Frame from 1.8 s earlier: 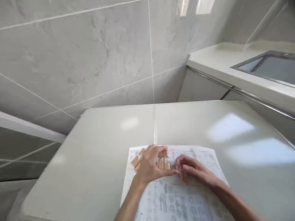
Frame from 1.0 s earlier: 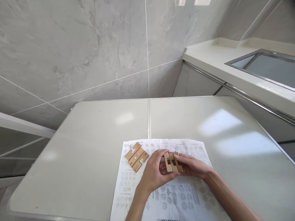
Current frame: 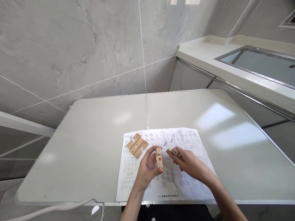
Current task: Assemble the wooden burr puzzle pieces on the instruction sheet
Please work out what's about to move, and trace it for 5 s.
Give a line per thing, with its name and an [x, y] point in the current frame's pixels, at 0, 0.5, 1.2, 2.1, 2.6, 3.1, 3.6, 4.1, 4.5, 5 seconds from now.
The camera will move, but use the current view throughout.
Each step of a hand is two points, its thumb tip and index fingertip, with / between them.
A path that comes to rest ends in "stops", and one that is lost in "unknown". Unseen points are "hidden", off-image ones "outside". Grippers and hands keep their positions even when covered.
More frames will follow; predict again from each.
chunky notched wooden block: [159, 158] [160, 160] [164, 162] [165, 164] [167, 164] [165, 163] [165, 164] [166, 165] [165, 165] [164, 162]
short notched wooden block: [171, 152] [172, 154] [174, 158] [174, 164] [163, 163] [162, 159] [161, 159] [162, 161] [161, 159] [164, 157]
left hand: [165, 171]/[159, 147] [166, 171]/[160, 149] [171, 176]/[164, 152] [173, 177]/[165, 153] [172, 178]/[168, 154] [170, 176]/[164, 153] [171, 179]/[164, 154] [170, 175]/[165, 155] [171, 175]/[167, 153] [170, 173]/[165, 151]
right hand: [169, 152]/[178, 162] [172, 155]/[176, 160] [181, 163]/[183, 165] [173, 167]/[173, 161] [170, 158]/[171, 161] [170, 153]/[168, 159] [167, 157]/[169, 163] [169, 154]/[171, 163] [169, 154]/[168, 161] [180, 162]/[179, 161]

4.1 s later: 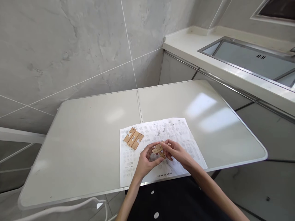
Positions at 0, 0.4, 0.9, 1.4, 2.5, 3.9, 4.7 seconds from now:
chunky notched wooden block: [160, 152] [159, 152] [158, 150] [158, 148] [166, 155] [163, 155] [182, 128]
short notched wooden block: [157, 149] [156, 147] [158, 146] [157, 144] [164, 151] [161, 154] hidden
left hand: [164, 159]/[159, 144] [165, 159]/[160, 142] [164, 157]/[158, 141] [164, 155]/[158, 140] [169, 163]/[167, 146] [169, 164]/[164, 146] [165, 156]/[164, 145]
right hand: [162, 142]/[164, 150] [162, 142]/[162, 148] [171, 148]/[171, 147] [171, 147]/[170, 145] [174, 155]/[173, 159] [168, 153]/[168, 157] [186, 128]/[186, 137]

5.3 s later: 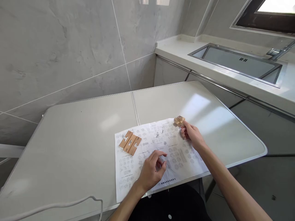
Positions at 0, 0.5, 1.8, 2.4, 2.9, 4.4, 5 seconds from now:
flat wooden slat with side notch: [135, 145] [135, 145] [136, 146] [155, 154] [157, 159] [158, 155] [156, 156]
flat wooden slat with center slot: [130, 143] [130, 143] [131, 143] [151, 149] [152, 149] [149, 148] [148, 149]
flat wooden slat with side notch: [126, 139] [126, 139] [129, 138] [152, 140] stops
left hand: [167, 163]/[169, 158] [168, 162]/[170, 160] [136, 151]/[125, 139] [148, 154]/[145, 150] [148, 154]/[146, 155] [148, 156]/[149, 151] [145, 157]/[145, 154]
right hand: [182, 120]/[182, 129] [183, 121]/[181, 130] [180, 129]/[181, 137] [164, 152]/[162, 151] [165, 158]/[166, 156] [165, 155]/[168, 166] [162, 155]/[166, 167]

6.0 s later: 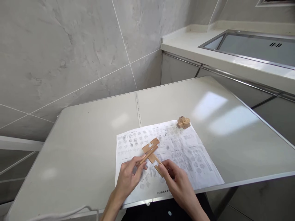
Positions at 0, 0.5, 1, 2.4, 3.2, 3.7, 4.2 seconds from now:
flat wooden slat with side notch: [156, 161] [156, 162] [155, 164] [154, 167] [149, 168] [137, 141] [137, 142]
flat wooden slat with center slot: [148, 154] [149, 154] [151, 158] [152, 164] [144, 163] [134, 134] [134, 135]
left hand: [145, 165]/[147, 158] [145, 164]/[146, 160] [145, 166]/[147, 163] [151, 169]/[148, 167] [140, 154]/[144, 162] [131, 127]/[136, 134] [132, 128]/[137, 135]
right hand: [159, 165]/[162, 177] [158, 164]/[159, 175] [158, 165]/[157, 178] [156, 169]/[159, 181] [152, 167]/[149, 183] [156, 151]/[154, 146] [156, 148]/[155, 144]

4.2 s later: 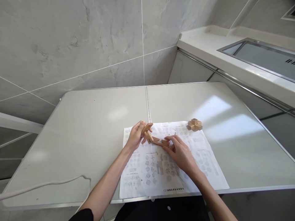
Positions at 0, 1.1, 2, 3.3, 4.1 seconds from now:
flat wooden slat with side notch: [148, 136] [147, 140] [148, 142] [162, 119] [181, 118]
flat wooden slat with center slot: [146, 129] [145, 131] [148, 134] [161, 119] [182, 118]
flat wooden slat with side notch: [160, 142] [152, 129] [147, 136] [163, 120] [183, 120]
left hand: [145, 121]/[148, 129] [147, 123]/[147, 131] [146, 123]/[150, 130] [139, 119]/[145, 123] [140, 120]/[144, 123]
right hand: [165, 145]/[164, 141] [158, 127]/[155, 128] [154, 133]/[151, 132] [163, 126]/[162, 127] [179, 116]/[176, 119]

